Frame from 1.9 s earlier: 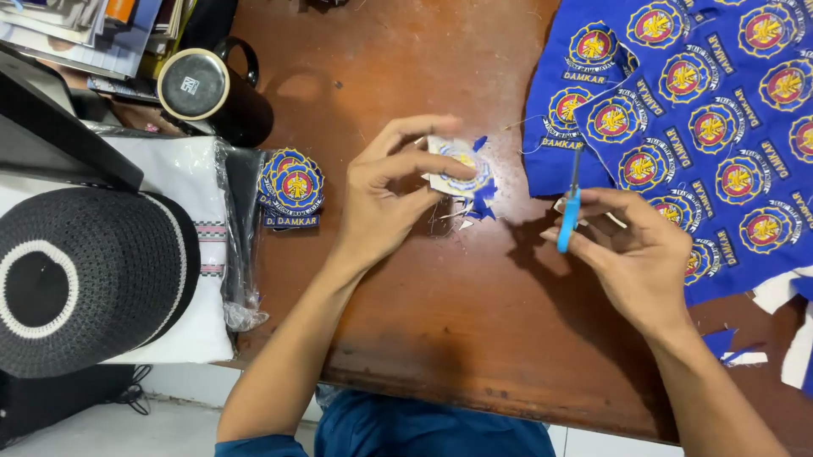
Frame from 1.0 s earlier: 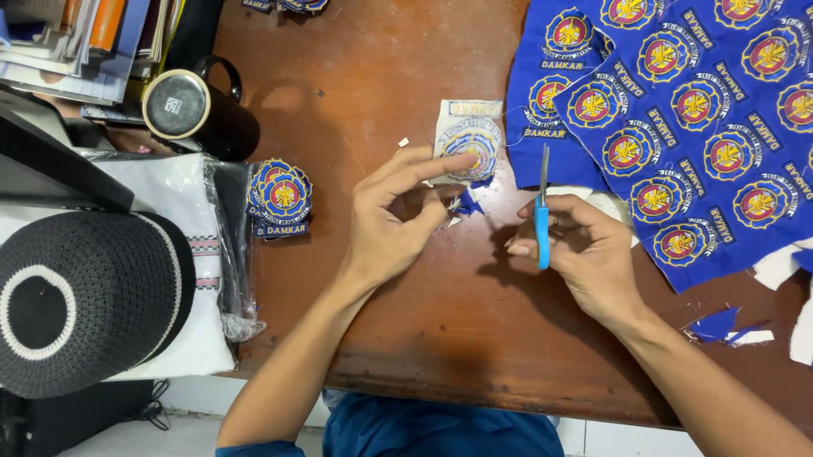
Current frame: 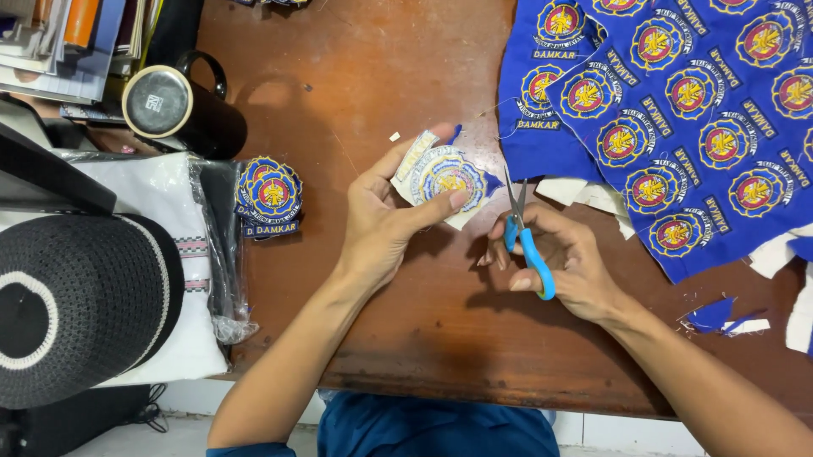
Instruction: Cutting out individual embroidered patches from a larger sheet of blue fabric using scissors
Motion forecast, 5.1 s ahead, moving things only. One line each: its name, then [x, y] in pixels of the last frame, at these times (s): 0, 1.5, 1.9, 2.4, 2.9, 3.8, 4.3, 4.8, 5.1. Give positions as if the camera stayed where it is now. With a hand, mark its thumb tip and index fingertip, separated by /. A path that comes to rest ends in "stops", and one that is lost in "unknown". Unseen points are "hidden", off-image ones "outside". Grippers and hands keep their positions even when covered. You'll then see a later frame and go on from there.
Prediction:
blue-handled scissors: [521, 232] [515, 250] [514, 248] [514, 247] [514, 247] [506, 252] stops
embroidered patch with white backing: [441, 182] [458, 202] [456, 203] [454, 202] [453, 203] [444, 207] stops
left hand: [464, 198]/[447, 135] [485, 211]/[464, 190] [484, 210]/[461, 184] [481, 208]/[457, 184] [479, 210]/[454, 190] [474, 211]/[444, 200] [472, 206]/[445, 198] [467, 207]/[439, 199] [465, 204]/[439, 195]
right hand: [514, 286]/[497, 238] [509, 307]/[486, 261] [512, 307]/[488, 263] [509, 304]/[491, 264] [508, 305]/[492, 264] [494, 304]/[491, 259] [491, 304]/[490, 263] stops

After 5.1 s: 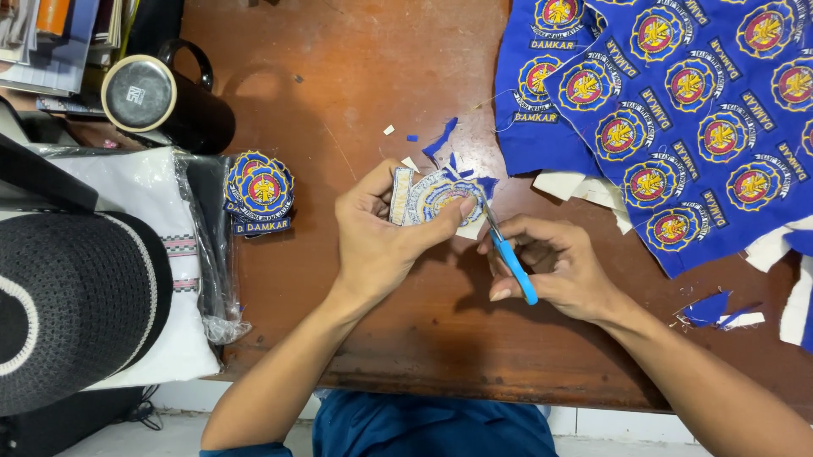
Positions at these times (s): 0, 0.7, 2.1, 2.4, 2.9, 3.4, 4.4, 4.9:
left hand: [462, 201]/[435, 191] [466, 200]/[434, 192] [474, 207]/[433, 198] [470, 208]/[432, 199] [471, 211]/[442, 183] stops

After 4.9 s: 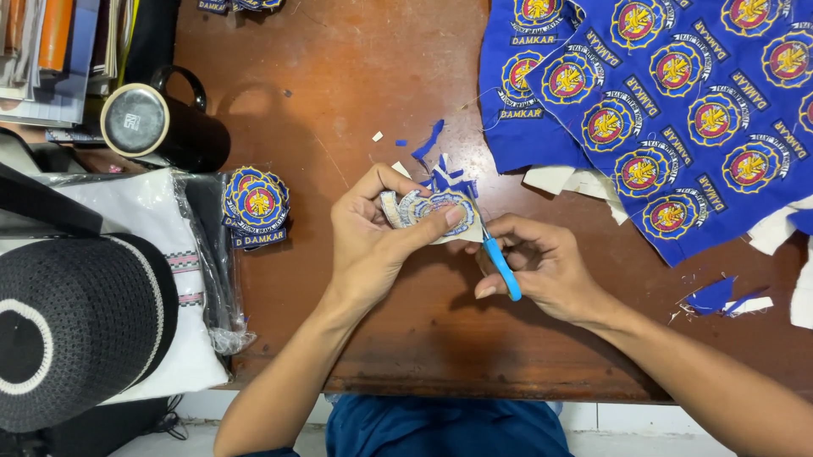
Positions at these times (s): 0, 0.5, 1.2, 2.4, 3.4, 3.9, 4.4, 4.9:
embroidered patch with white backing: [434, 215] [430, 215] [426, 214] [419, 214] [414, 219] [413, 220] [415, 221] [422, 225]
left hand: [460, 214]/[428, 199] [453, 215]/[425, 194] [454, 218]/[427, 188] [452, 217]/[429, 167] [446, 226]/[430, 164] [443, 230]/[430, 167] [446, 223]/[432, 165] [452, 228]/[436, 179]
right hand: [471, 292]/[472, 247] [473, 291]/[474, 248] [476, 294]/[477, 253] [472, 297]/[473, 256] [475, 303]/[472, 261] [475, 305]/[474, 262] [486, 310]/[474, 268] [488, 306]/[473, 267]

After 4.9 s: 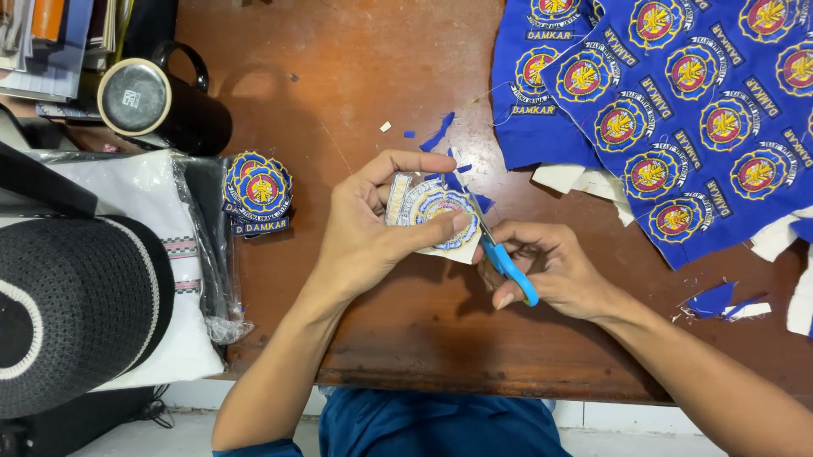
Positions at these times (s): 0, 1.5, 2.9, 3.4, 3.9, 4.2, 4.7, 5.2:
right hand: [495, 302]/[481, 262] [492, 310]/[484, 259] [490, 305]/[486, 267] [489, 303]/[482, 264] [488, 302]/[484, 262] [485, 301]/[484, 262] [483, 302]/[477, 263] [480, 307]/[474, 265]

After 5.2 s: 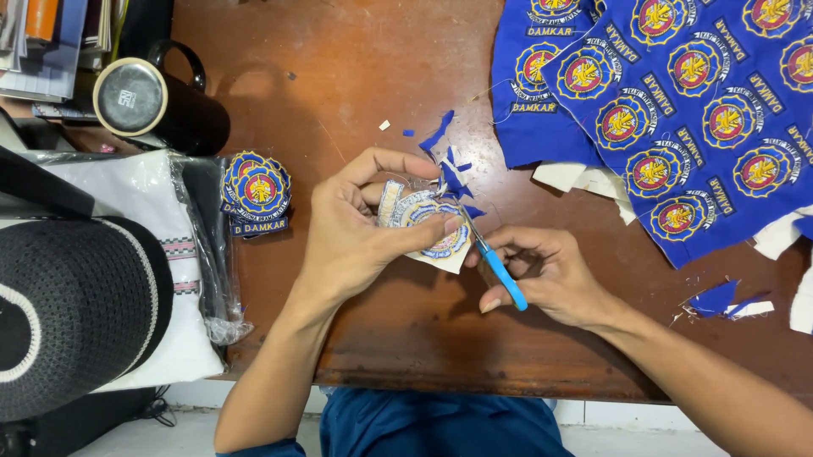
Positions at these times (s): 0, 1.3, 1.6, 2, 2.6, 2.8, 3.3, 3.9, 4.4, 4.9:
embroidered patch with white backing: [426, 225] [427, 206] [425, 207] [423, 208] [422, 209] [426, 213] [429, 214] [432, 220] [435, 223] [440, 224]
left hand: [457, 224]/[435, 179] [465, 206]/[462, 219] [464, 211]/[459, 219] [463, 212]/[461, 219] [457, 214]/[446, 223] [467, 219]/[461, 224] [459, 209]/[450, 224] [488, 215]/[467, 214] [472, 213]/[454, 212] [472, 215]/[457, 209]
right hand: [480, 307]/[475, 264] [482, 293]/[483, 250] [483, 295]/[482, 252] stops

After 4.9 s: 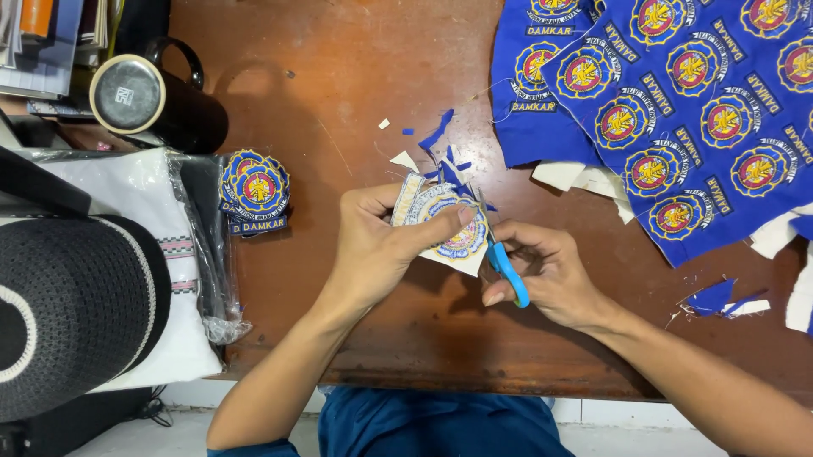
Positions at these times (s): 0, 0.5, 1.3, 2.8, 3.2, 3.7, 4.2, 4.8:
right hand: [476, 299]/[477, 255] [473, 301]/[473, 252] [470, 302]/[471, 249] [476, 298]/[477, 249] [469, 290]/[472, 243] [471, 285]/[475, 239] [471, 282]/[476, 240] [473, 289]/[477, 238]

